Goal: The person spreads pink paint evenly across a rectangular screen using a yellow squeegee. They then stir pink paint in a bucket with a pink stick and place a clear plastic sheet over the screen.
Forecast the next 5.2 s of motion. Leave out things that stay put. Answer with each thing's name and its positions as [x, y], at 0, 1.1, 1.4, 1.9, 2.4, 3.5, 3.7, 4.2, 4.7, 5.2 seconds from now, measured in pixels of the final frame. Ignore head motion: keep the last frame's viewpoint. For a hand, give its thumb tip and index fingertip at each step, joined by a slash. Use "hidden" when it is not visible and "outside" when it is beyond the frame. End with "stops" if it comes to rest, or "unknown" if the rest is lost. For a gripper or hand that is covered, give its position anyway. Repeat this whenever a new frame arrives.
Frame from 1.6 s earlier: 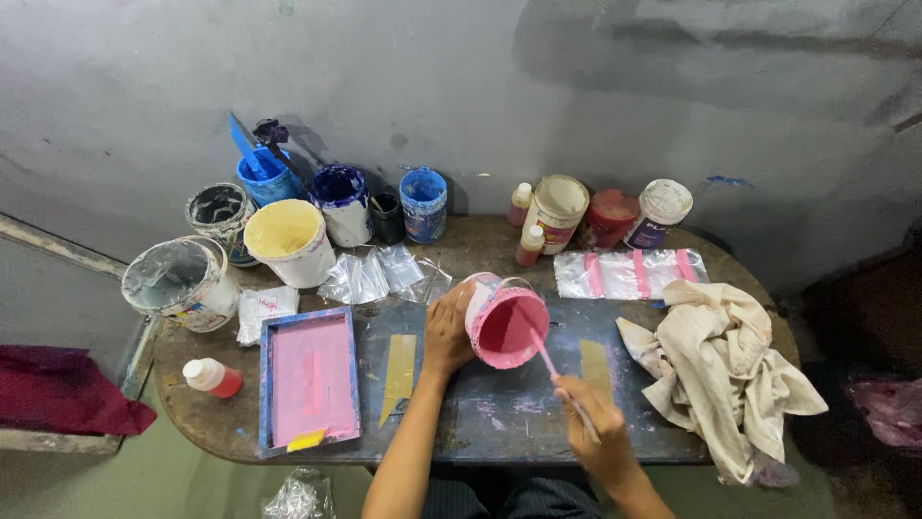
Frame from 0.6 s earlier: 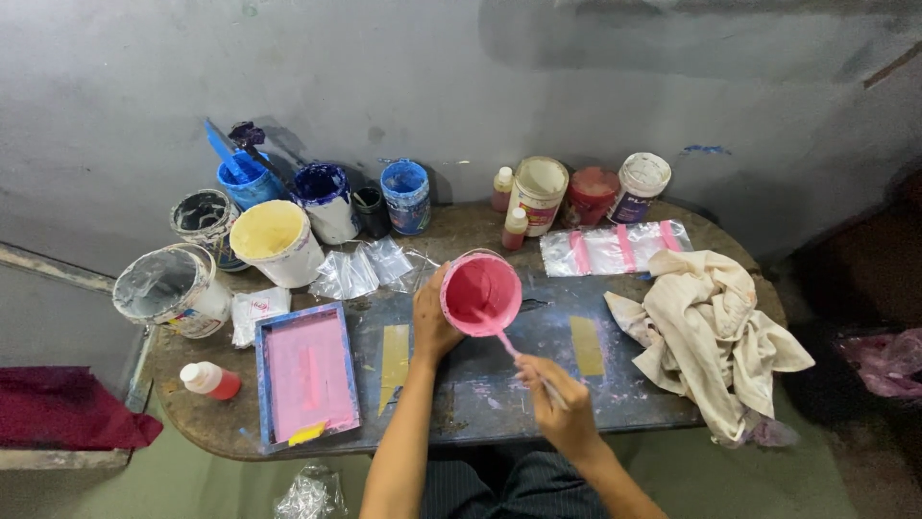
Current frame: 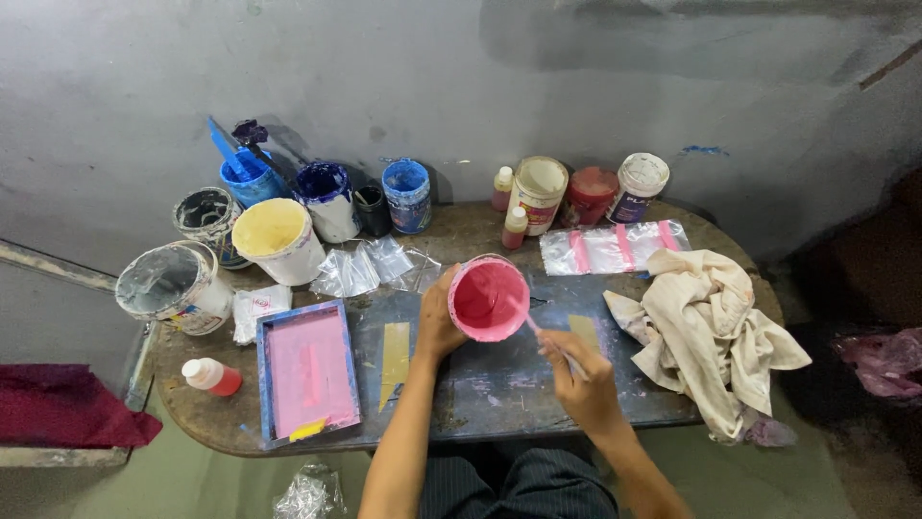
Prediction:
pink stirring stick: [545, 337] [541, 344] [531, 359] [537, 348] [530, 359] [550, 347] [534, 353] [529, 347] [531, 348] [539, 343]
right hand: [547, 348]/[540, 336] [541, 356]/[535, 340] [533, 375]/[525, 364] [538, 363]/[530, 347] [540, 387]/[530, 373] [554, 362]/[549, 348] [537, 375]/[532, 360] [532, 369]/[520, 346] [525, 361]/[524, 350] [550, 346]/[535, 342]

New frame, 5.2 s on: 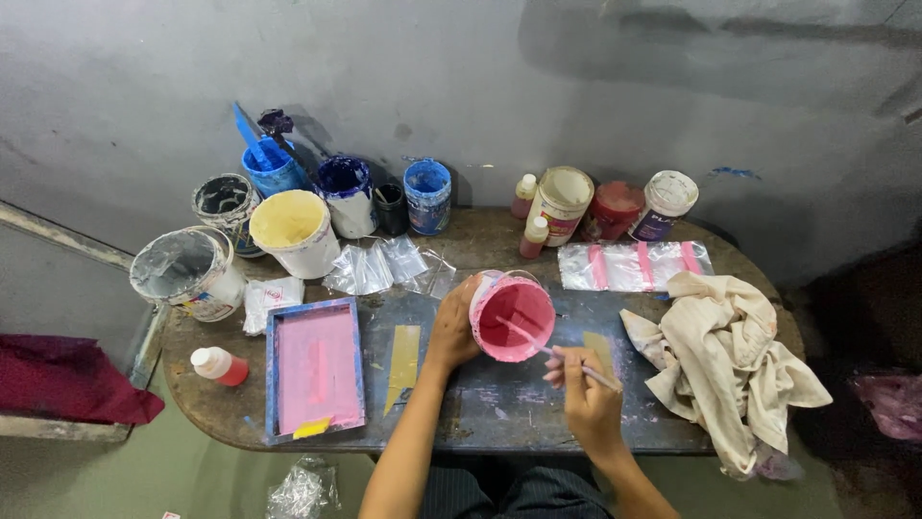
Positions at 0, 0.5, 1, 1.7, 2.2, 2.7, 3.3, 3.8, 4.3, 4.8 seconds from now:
pink stirring stick: [556, 355] [552, 353] [546, 355] [549, 354] [548, 355] [543, 361] [549, 353] [523, 377] [520, 357] [521, 353]
right hand: [568, 359]/[552, 353] [552, 368]/[543, 353] [555, 374]/[540, 357] [554, 376]/[544, 358] [547, 374]/[537, 360] [543, 382]/[534, 366] [550, 371]/[540, 353] [532, 396]/[522, 380] [521, 375]/[517, 363] [526, 375]/[515, 360]

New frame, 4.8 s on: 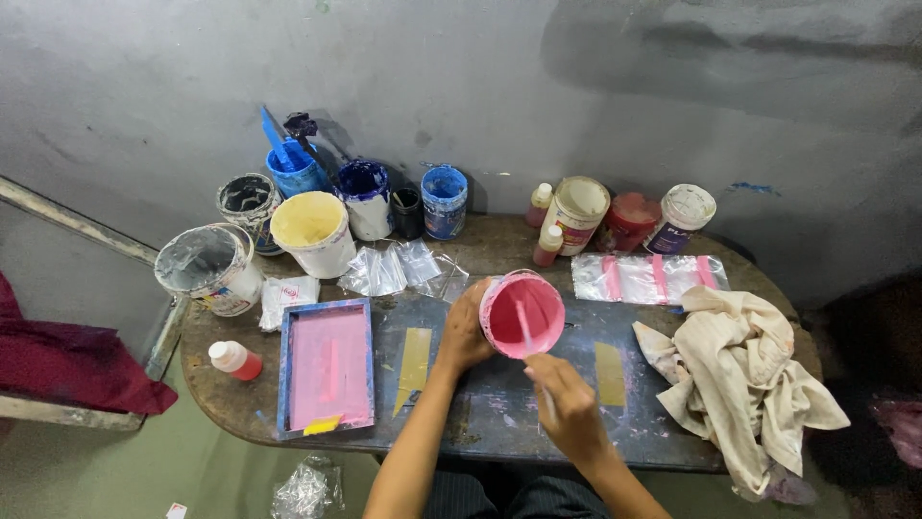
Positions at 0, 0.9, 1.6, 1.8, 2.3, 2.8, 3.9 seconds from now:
pink stirring stick: [534, 358] [546, 361] [556, 370] [551, 365] [569, 368] [552, 358] [556, 367]
right hand: [539, 379]/[528, 364] [550, 386]/[539, 367] [556, 390]/[551, 379] [561, 380]/[549, 367] [570, 385]/[568, 366] [553, 375]/[545, 360] [561, 383]/[553, 368]

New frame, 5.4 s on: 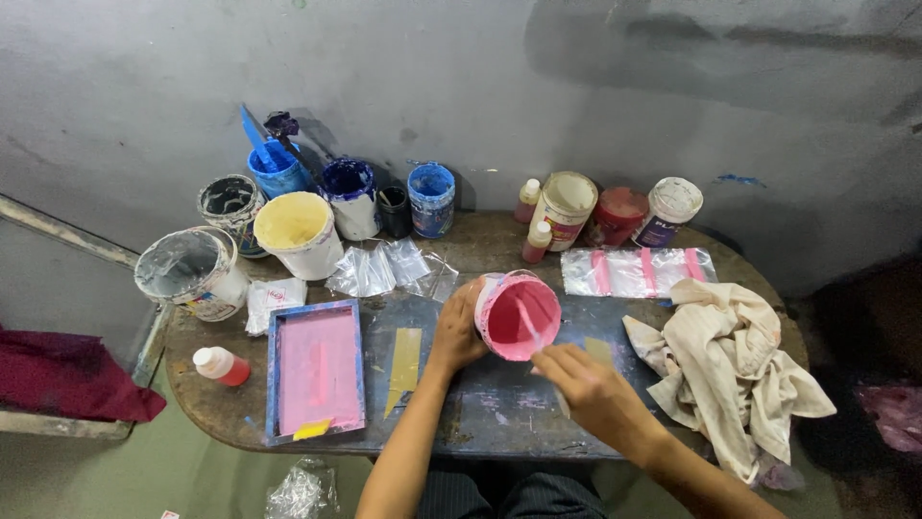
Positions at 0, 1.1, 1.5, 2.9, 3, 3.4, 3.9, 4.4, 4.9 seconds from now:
bucket of pink paint: [517, 316] [525, 314] [511, 299] [463, 237] stops
pink stirring stick: [542, 350] [549, 356] [568, 342] [489, 217] stops
clear plastic sheet: [422, 271] [422, 271] [422, 271] [411, 280] [409, 281] [407, 280] [406, 280] [408, 279] [414, 308]
left hand: [504, 331]/[483, 283] [506, 334]/[485, 284] [508, 331]/[472, 278] [454, 317]/[440, 307] [445, 316]/[432, 309] [440, 321]/[428, 304] [449, 320]/[432, 301] [454, 321]/[430, 296] [467, 343]/[454, 316]
right hand: [548, 375]/[531, 359] [542, 370]/[539, 362] [565, 364]/[567, 334] [537, 381]/[535, 368] [518, 370]/[516, 357] [498, 355]/[498, 342] [497, 355]/[497, 343] stops

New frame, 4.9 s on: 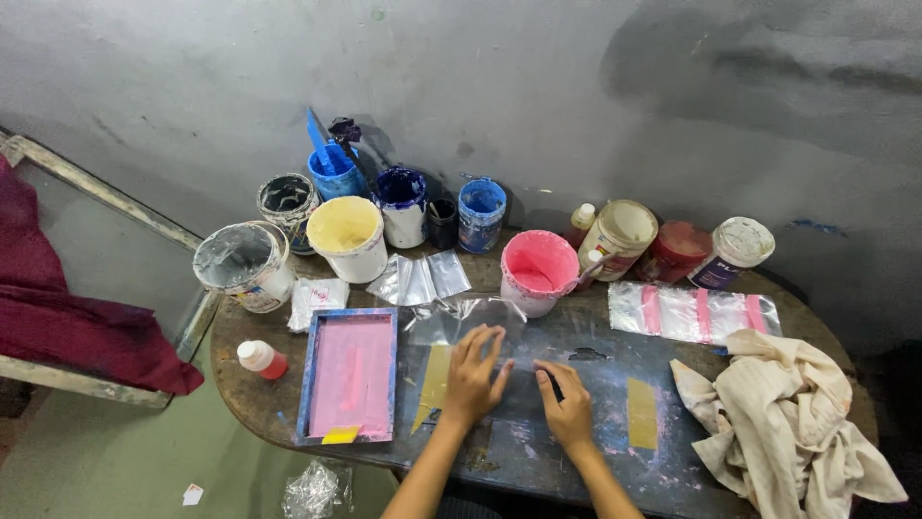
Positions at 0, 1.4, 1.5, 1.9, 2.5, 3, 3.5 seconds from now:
clear plastic sheet: [464, 319] [540, 367] stops
left hand: [512, 361]/[503, 331] [502, 367]/[488, 331] [502, 367]/[487, 331] [495, 366]/[479, 332] [499, 366]/[477, 332] [498, 364]/[477, 331] [508, 377]/[498, 342]
right hand: [540, 376]/[535, 364] [617, 372]/[634, 356] [604, 369]/[619, 350] [492, 383]/[503, 347] [569, 380]/[588, 352] [610, 368]/[629, 351] [613, 361]/[615, 357]

